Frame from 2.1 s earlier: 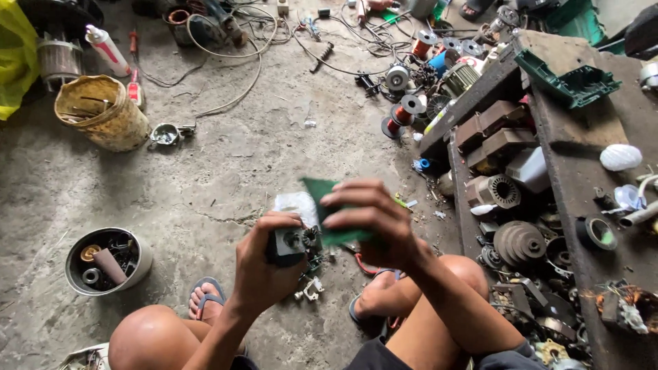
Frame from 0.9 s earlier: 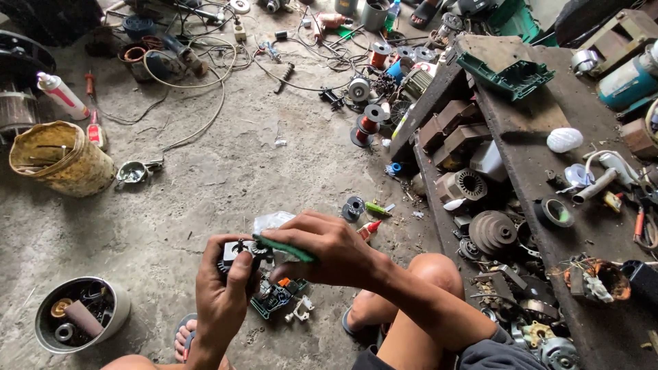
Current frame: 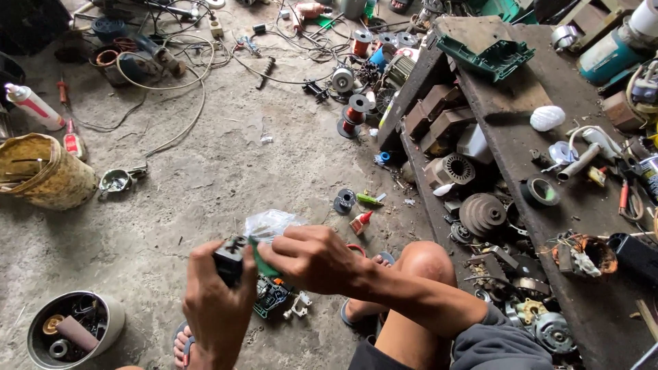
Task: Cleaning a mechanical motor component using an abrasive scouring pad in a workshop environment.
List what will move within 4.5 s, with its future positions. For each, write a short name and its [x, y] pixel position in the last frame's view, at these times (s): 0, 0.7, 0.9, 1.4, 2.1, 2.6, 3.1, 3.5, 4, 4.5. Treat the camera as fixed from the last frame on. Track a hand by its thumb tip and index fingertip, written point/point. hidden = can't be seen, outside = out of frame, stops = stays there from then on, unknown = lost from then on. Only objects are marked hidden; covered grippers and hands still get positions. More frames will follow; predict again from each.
green scouring pad: [262, 260] [289, 245] [274, 263] [282, 274] [297, 270] [291, 261] [278, 265] [284, 251] [279, 273] [280, 297]
motor armature with fan and gear: [231, 260] [202, 276] [213, 283] [228, 292] [263, 299] [276, 304] [224, 263] [231, 269] [244, 268] [244, 255]
left hand: [247, 252]/[218, 245] [230, 277]/[208, 256] [244, 279]/[220, 262] [248, 311]/[236, 274] [270, 317]/[268, 280] [282, 327]/[296, 287] [239, 272]/[232, 238] [250, 277]/[247, 253] [262, 274]/[245, 245] [262, 262]/[235, 236]
right hand: [266, 255]/[266, 251] [273, 237]/[264, 215] [245, 261]/[238, 232] [255, 278]/[250, 268] [266, 283]/[266, 274] [267, 281]/[262, 269] [262, 264]/[249, 261] [265, 265]/[251, 259] [270, 262]/[260, 257] [266, 282]/[258, 283]

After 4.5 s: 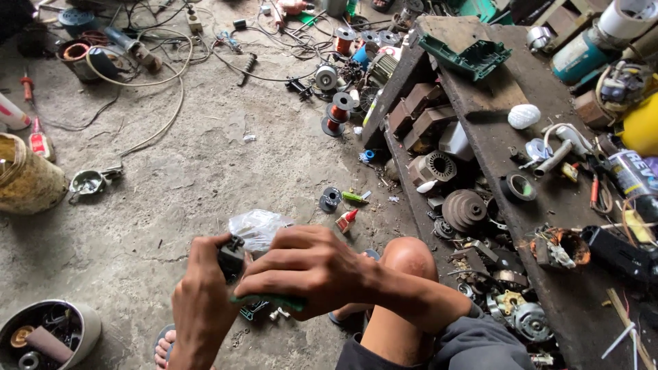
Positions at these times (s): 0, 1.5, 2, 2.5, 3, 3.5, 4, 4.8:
green scouring pad: [269, 300] [268, 244] [280, 219] [288, 246] [272, 283] [327, 275] [282, 211] [234, 270]
motor armature with fan and gear: [231, 258] [223, 276] [214, 272] [211, 275] [224, 283] [221, 268] [249, 269] [228, 278]
left hand: [250, 264]/[221, 239] [210, 264]/[230, 242] [189, 265]/[208, 229] [217, 288]/[201, 250] [238, 297]/[221, 257] [230, 276]/[205, 250] [218, 256]/[247, 226] [209, 257]/[234, 240]
right hand: [254, 286]/[246, 287] [254, 242]/[256, 237] [259, 228]/[262, 213] [260, 219]/[250, 216] [254, 272]/[240, 271] [289, 255]/[315, 253] [260, 215]/[291, 211] [230, 264]/[231, 250]

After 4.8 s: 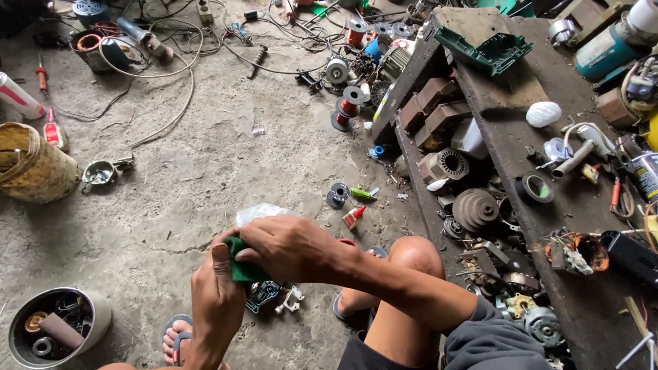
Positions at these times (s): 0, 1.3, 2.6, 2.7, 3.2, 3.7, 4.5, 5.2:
green scouring pad: [244, 262] [293, 194] [272, 250] [283, 232] [272, 208] [222, 242] [219, 262] [220, 248]
motor armature with fan and gear: [236, 269] [222, 254] [253, 266] [245, 268] [215, 229] [192, 235] [192, 240] [187, 250]
left hand: [219, 249]/[243, 232] [195, 215]/[249, 212] [217, 238]/[259, 240] [203, 239]/[258, 237] [184, 222]/[217, 209] [182, 235]/[197, 195] [147, 232]/[196, 196] [140, 245]/[190, 214]
right hand: [240, 257]/[241, 243] [296, 157]/[293, 192] [258, 217]/[272, 244] [273, 199]/[290, 236] [275, 181]/[284, 208] [205, 262]/[223, 240] [212, 274]/[207, 246] [219, 263]/[202, 237]

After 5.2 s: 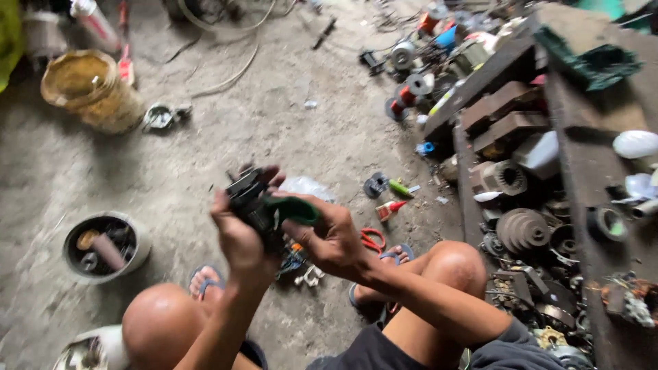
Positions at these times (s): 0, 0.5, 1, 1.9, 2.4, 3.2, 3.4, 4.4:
green scouring pad: [291, 212] [327, 211] [316, 212] [298, 246] [303, 223] [298, 206] [295, 210] [252, 209]
motor armature with fan and gear: [254, 206] [267, 222] [270, 215] [286, 216] [303, 191] [321, 164] [313, 177] [318, 190]
left hand: [215, 190]/[261, 172] [236, 196]/[271, 185] [236, 196]/[269, 185] [276, 204]/[309, 189] [294, 219]/[296, 207] [259, 193]/[299, 206] [283, 209]/[285, 201] [253, 246]/[241, 186]
right hand: [287, 225]/[277, 196] [339, 212]/[315, 176] [307, 234]/[299, 203] [290, 233]/[284, 211] [306, 205]/[311, 175] [316, 178]/[321, 152] [312, 191]/[321, 161] [341, 179]/[297, 181]

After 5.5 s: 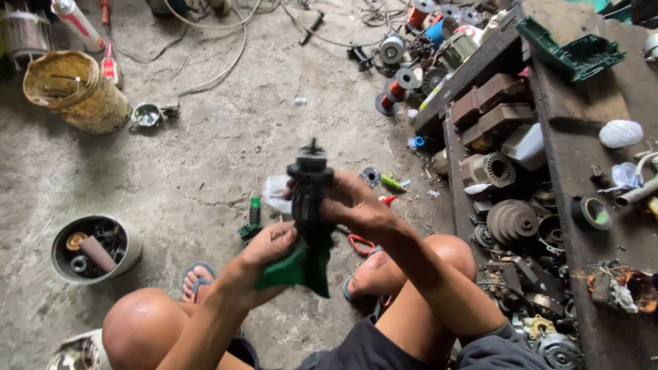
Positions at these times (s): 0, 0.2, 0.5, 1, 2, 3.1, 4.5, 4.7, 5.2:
green scouring pad: [300, 265] [290, 265] [286, 235] [285, 240] [285, 225] [287, 235] [283, 243] [294, 266] [276, 267]
motor armature with fan and gear: [308, 192] [310, 190] [306, 190] [315, 186] [313, 186] [309, 188] [310, 199] [332, 236] [315, 257]
left hand: [292, 235]/[313, 238] [290, 228]/[307, 238] [300, 224]/[307, 223] [281, 223]/[291, 213] [296, 230]/[295, 211] [286, 220]/[295, 218] [304, 234]/[304, 234] [314, 277]/[312, 287] [292, 280]/[291, 286]
right hand: [321, 208]/[294, 180] [317, 209]/[293, 183] [305, 216]/[294, 176] [311, 218]/[304, 180] [311, 211]/[304, 176] [305, 219]/[301, 182] [301, 237]/[304, 189] [330, 278]/[299, 202] [324, 264]/[307, 244]

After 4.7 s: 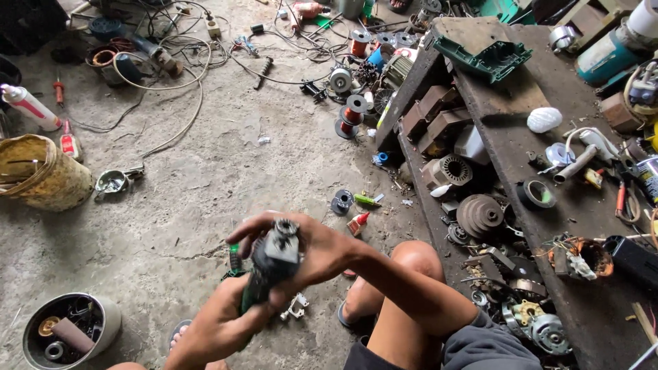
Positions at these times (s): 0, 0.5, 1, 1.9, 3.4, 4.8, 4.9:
green scouring pad: [250, 296] [239, 300] [242, 289] [218, 252] [223, 267] [215, 276] [212, 268]
motor armature with fan and gear: [272, 259] [265, 282] [263, 278] [248, 241] [262, 266] [253, 274] [254, 267]
left hand: [271, 302]/[272, 312] [257, 310]/[258, 315] [245, 296]/[232, 285] [215, 254]/[214, 224] [216, 253]/[221, 264] [205, 247]/[226, 250] [198, 248]/[225, 240]
right hand: [277, 300]/[234, 233] [279, 286]/[252, 272] [261, 295]/[261, 279] [240, 260]/[240, 242] [256, 284]/[249, 262] [254, 280]/[242, 254] [254, 278]/[244, 246]

